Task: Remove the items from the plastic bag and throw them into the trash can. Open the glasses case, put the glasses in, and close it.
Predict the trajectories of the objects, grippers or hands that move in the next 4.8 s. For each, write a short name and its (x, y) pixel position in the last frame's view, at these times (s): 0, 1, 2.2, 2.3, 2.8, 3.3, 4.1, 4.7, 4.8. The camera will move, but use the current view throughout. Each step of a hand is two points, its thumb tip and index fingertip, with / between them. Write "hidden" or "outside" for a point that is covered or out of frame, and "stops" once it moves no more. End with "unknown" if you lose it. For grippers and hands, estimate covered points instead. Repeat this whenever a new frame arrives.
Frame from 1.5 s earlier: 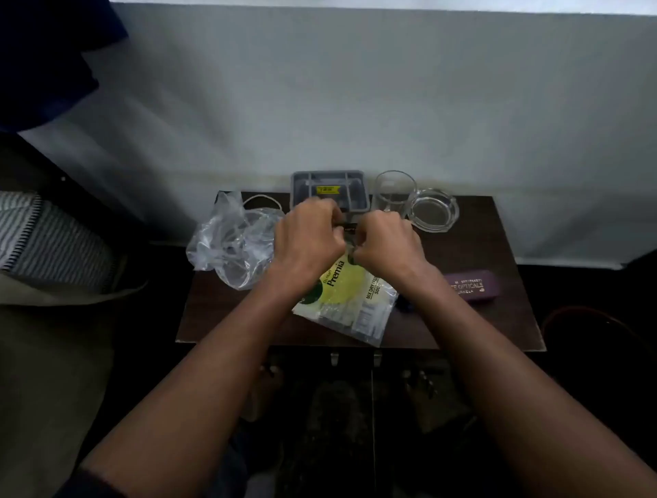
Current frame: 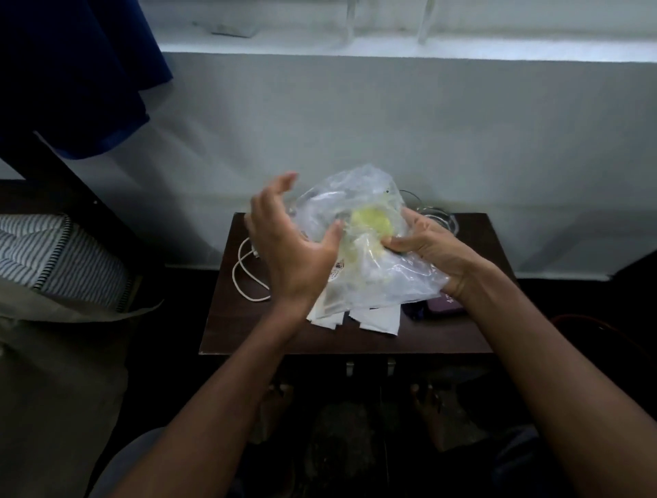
clear plastic bag and green wrapper bundle: (364, 241) (540, 314) (599, 371) (601, 372) (583, 373) stops
left hand: (339, 221)/(294, 184) (494, 307)/(531, 312) (589, 366)/(584, 355) (590, 369)/(587, 350) (590, 320)/(585, 313) (451, 259)/(454, 251) (362, 242)/(370, 239) (417, 260)/(426, 263) (423, 262)/(432, 264)
right hand: (383, 246)/(370, 217) (551, 307)/(548, 289) (609, 380)/(600, 380) (616, 381)/(605, 380) (625, 342)/(627, 329) (480, 275)/(483, 246) (389, 255)/(382, 256) (461, 319)/(446, 287) (462, 313)/(446, 283)

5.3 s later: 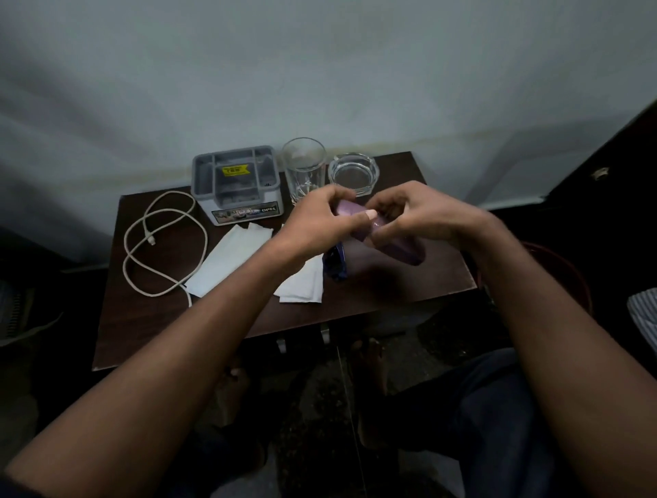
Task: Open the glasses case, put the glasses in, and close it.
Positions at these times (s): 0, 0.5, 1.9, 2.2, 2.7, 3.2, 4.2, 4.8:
purple glasses case: (382, 232) (294, 242) (271, 232) (286, 241) (268, 245) (267, 247) (245, 250) (258, 255)
blue glasses: (336, 263) (336, 263) (336, 263) (336, 263) (336, 263) (329, 231) (225, 262) (237, 273)
left hand: (373, 215)/(357, 197) (287, 203)/(288, 208) (243, 210)/(240, 182) (261, 248)/(273, 209) (243, 264)/(241, 223) (247, 250)/(237, 223) (230, 263)/(235, 239) (238, 240)/(251, 207)
right hand: (370, 241)/(364, 224) (293, 239)/(287, 236) (286, 212)/(286, 224) (289, 203)/(281, 213) (339, 231)/(342, 237) (323, 223)/(334, 225) (276, 263)/(257, 250) (285, 235)/(262, 240)

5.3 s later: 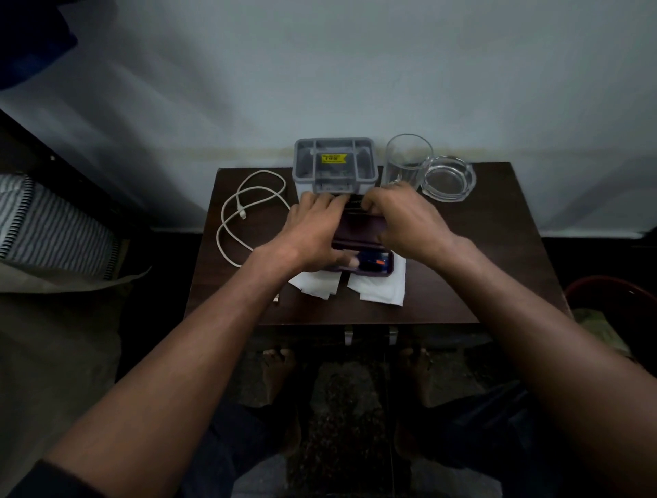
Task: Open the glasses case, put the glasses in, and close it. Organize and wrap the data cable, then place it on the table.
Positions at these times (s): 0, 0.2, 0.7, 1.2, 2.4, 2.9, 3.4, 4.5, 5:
purple glasses case: (360, 242) (361, 250) (356, 242) (358, 220) (458, 234) stops
left hand: (356, 260)/(347, 192) (344, 280)/(351, 201) (345, 245)/(354, 218) (343, 231)/(348, 213) (387, 237)/(400, 227) (365, 254)/(364, 226) (299, 239)/(326, 235) (232, 250)/(248, 239) (191, 179)/(198, 205)
right hand: (384, 230)/(368, 206) (388, 226)/(368, 222) (360, 266)/(365, 231) (370, 234)/(364, 220) (431, 216)/(446, 190) (395, 247)/(396, 232) (386, 222)/(380, 213) (295, 240)/(276, 224) (223, 225)/(219, 215)

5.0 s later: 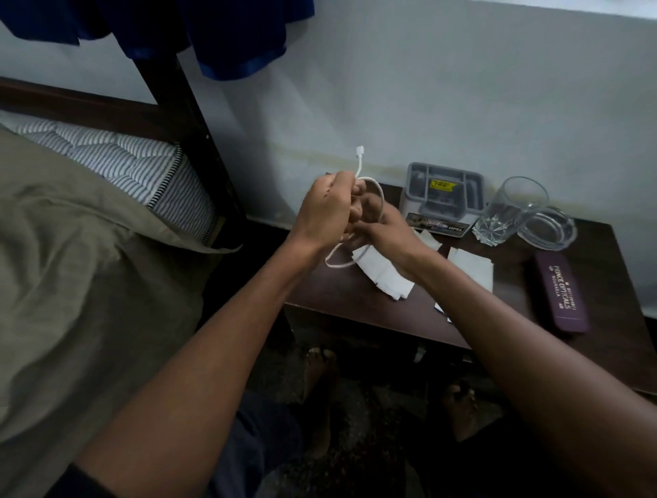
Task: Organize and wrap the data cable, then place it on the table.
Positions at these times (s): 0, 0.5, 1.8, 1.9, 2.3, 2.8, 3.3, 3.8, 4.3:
white data cable: (365, 211) (358, 258) (403, 314) (389, 307) (400, 293) (442, 270) (417, 252) (416, 239) (403, 249)
left hand: (347, 176)/(351, 199) (369, 201)/(374, 228) (429, 255)/(432, 240) (411, 247)/(397, 212) (413, 230)/(428, 227) (419, 188)/(419, 199) (409, 234)/(418, 260) (427, 202)/(453, 229) (397, 235)/(402, 267)
right hand: (345, 222)/(344, 212) (329, 278)/(322, 300) (432, 295)/(416, 281) (431, 265)/(416, 275) (417, 267)/(411, 271) (430, 227)/(419, 258) (425, 258)/(424, 277) (437, 223)/(425, 239) (416, 261)/(419, 272)

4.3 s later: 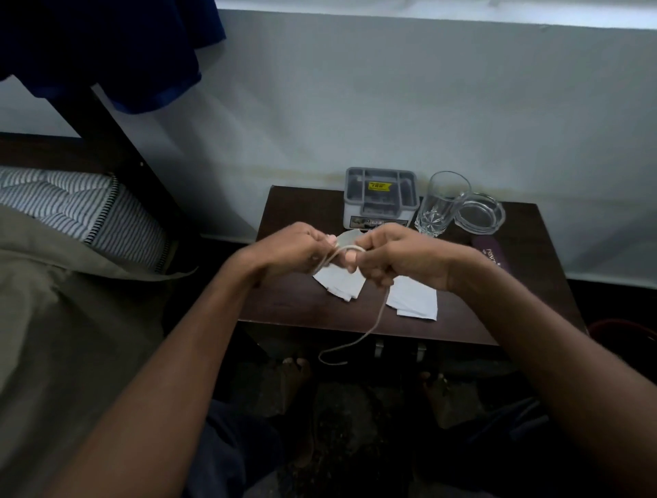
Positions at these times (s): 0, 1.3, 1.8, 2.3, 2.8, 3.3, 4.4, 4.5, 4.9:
white data cable: (344, 253) (329, 198) (344, 226) (353, 230) (352, 230) (358, 225) (374, 234) (374, 235) (372, 227)
left hand: (333, 241)/(341, 271) (338, 194)/(353, 210) (343, 199)/(320, 220) (350, 200)/(314, 218) (343, 205)/(313, 222) (348, 202)/(353, 225) (363, 215)/(367, 234) (364, 214)/(371, 233) (360, 208)/(365, 222)
right hand: (350, 264)/(352, 275) (332, 265)/(339, 277) (373, 209)/(361, 218) (376, 222)/(369, 217) (360, 219)/(357, 228) (367, 223)/(368, 220) (399, 201)/(387, 203) (397, 204)/(385, 206) (377, 222)/(365, 218)

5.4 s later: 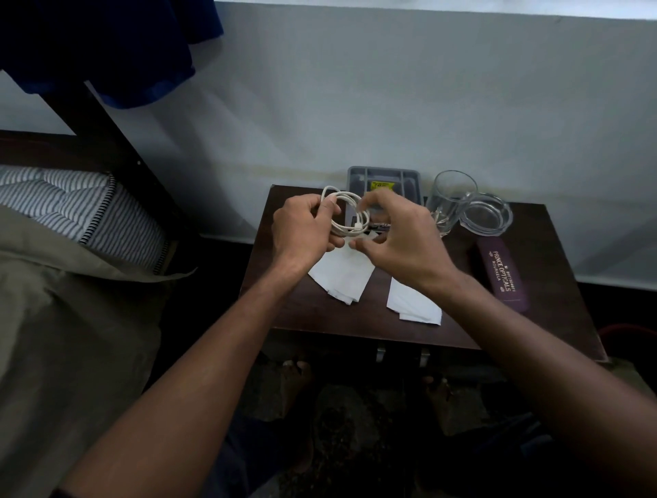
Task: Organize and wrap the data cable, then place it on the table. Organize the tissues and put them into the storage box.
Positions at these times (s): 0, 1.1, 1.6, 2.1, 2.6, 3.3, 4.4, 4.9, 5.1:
white data cable: (346, 213) (315, 213) (310, 208) (307, 205) (309, 203) (322, 198) (330, 199) stops
folded white tissues: (414, 301) (414, 301) (414, 301) (414, 301) (414, 301) (414, 301) (430, 280) (427, 231) (412, 229)
left hand: (333, 192)/(339, 214) (298, 197)/(306, 210) (305, 219)/(311, 216) (299, 214)/(307, 216) (293, 222)/(303, 223) (312, 206)/(322, 194) (400, 253)/(395, 251) (395, 221)/(392, 219) (379, 213)/(373, 214)
right hand: (353, 244)/(361, 210) (347, 209)/(349, 200) (347, 245)/(326, 241) (318, 246)/(310, 216) (316, 243)/(308, 231) (339, 229)/(319, 222) (423, 265)/(419, 252) (407, 247)/(407, 234) (400, 233)/(393, 230)

